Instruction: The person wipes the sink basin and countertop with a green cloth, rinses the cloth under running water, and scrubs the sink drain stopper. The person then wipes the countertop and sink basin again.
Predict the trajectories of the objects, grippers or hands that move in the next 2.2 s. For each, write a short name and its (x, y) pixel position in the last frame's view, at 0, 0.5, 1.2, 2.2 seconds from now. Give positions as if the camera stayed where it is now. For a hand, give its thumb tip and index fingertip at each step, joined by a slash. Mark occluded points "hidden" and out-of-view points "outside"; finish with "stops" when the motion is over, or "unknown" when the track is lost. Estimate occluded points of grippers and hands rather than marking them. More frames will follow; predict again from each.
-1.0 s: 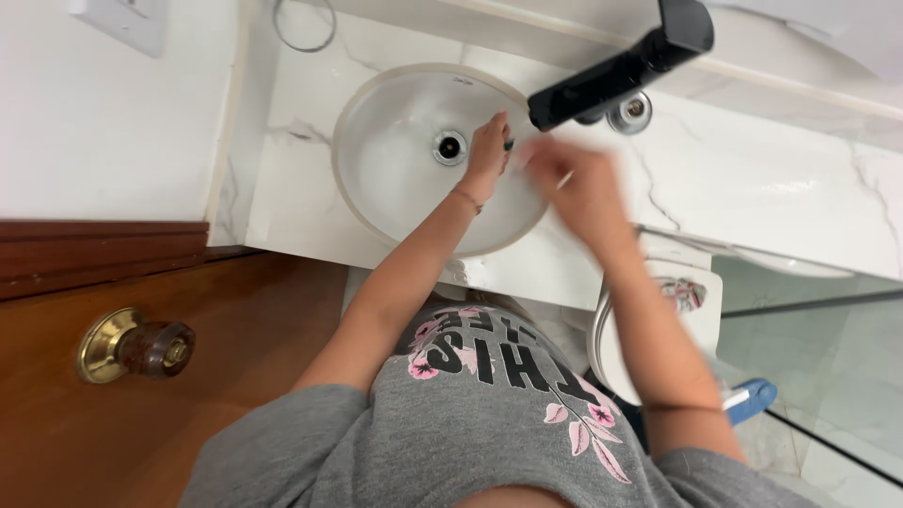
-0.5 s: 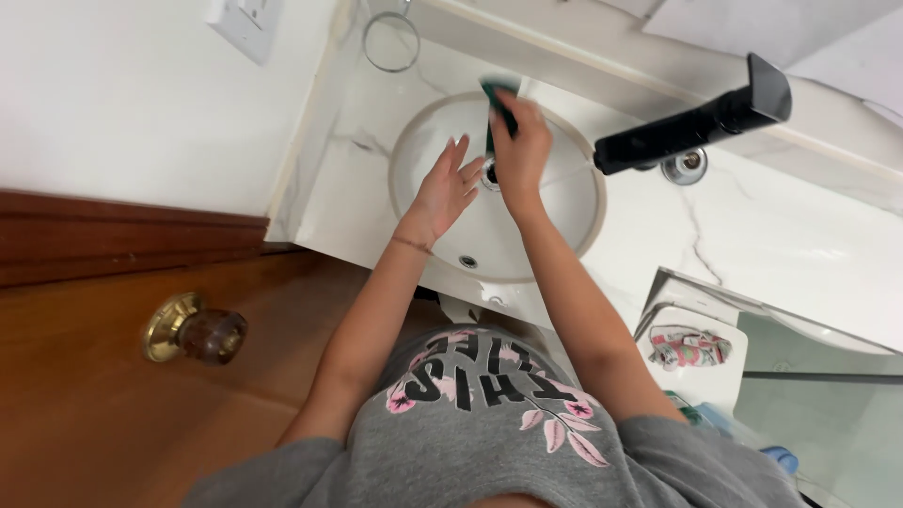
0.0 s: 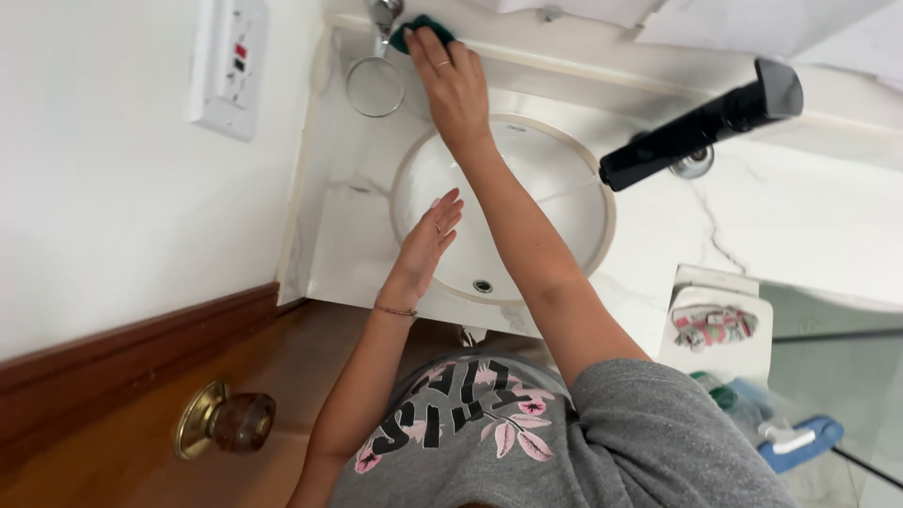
green cloth: (422, 32) (611, 85) (545, 196) hidden
left hand: (437, 203)/(460, 192) (482, 203)/(502, 193) (559, 194)/(549, 181) (522, 188)/(528, 181)
right hand: (424, 58)/(412, 26) (604, 142)/(611, 82) (546, 228)/(544, 215) (535, 216)/(541, 199)

